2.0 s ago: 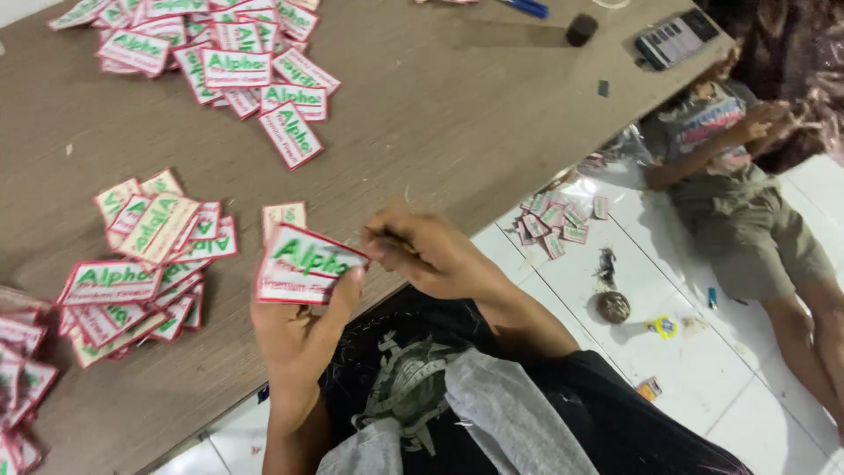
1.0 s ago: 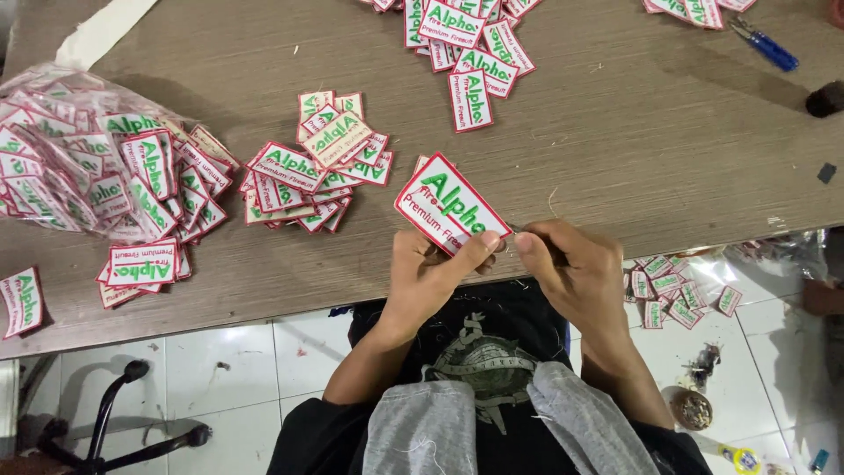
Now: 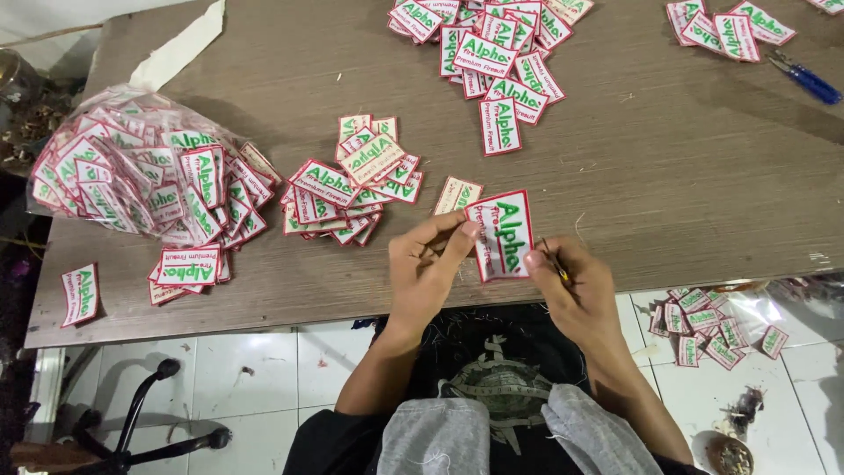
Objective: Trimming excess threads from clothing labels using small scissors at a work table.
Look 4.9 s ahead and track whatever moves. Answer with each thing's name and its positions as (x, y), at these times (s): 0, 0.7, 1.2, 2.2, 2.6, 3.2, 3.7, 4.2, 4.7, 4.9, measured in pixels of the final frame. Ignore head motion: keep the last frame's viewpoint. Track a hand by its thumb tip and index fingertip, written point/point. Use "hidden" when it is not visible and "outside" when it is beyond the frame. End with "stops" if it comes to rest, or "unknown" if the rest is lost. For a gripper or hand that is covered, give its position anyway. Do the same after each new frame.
white red-bordered Alpha label: (501, 236) (497, 272) (488, 286) (486, 291) (512, 250) (480, 241) (481, 243) (490, 255) (486, 241) (490, 249)
yellow-handled thread snips: (559, 268) (534, 249) (524, 253) (559, 268) (593, 240) (551, 253) (532, 256) (558, 243) (543, 242) (534, 257)
left hand: (472, 229)/(472, 222) (482, 249)/(493, 244) (479, 255)/(486, 250) (474, 260)/(491, 255) (460, 247)/(451, 203) (476, 247)/(475, 242) (484, 252)/(475, 272) (494, 263)/(484, 283) (456, 243)/(456, 230) (467, 234)/(464, 216)
right hand: (534, 257)/(532, 267) (512, 251)/(530, 225) (506, 252)/(530, 243) (512, 260)/(520, 248) (554, 230)/(554, 239) (530, 237)/(525, 246) (505, 253)/(536, 242) (513, 230)/(524, 224) (518, 231)/(529, 230) (512, 261)/(538, 240)

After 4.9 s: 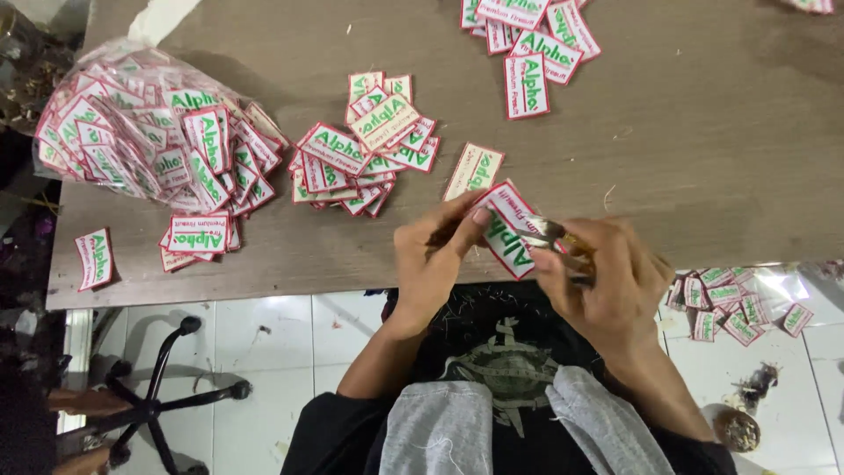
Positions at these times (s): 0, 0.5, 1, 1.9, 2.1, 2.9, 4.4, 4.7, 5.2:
yellow-handled thread snips: (562, 241) (564, 223) (568, 227) (558, 241) (557, 239) (555, 245) (563, 243) (562, 240) (557, 240)
left hand: (487, 213)/(485, 192) (491, 225)/(494, 200) (484, 230)/(485, 209) (506, 229)/(499, 203) (491, 226)/(493, 212) (503, 229)/(505, 214) (505, 231)/(503, 218) (504, 232)/(503, 220) (497, 233)/(498, 216)
right hand: (536, 245)/(567, 221) (535, 220)/(569, 209) (530, 236)/(563, 208) (528, 241)/(562, 229) (531, 237)/(558, 227) (532, 239)/(555, 238) (540, 241)/(562, 244) (537, 241)/(561, 242) (530, 238)/(559, 240)

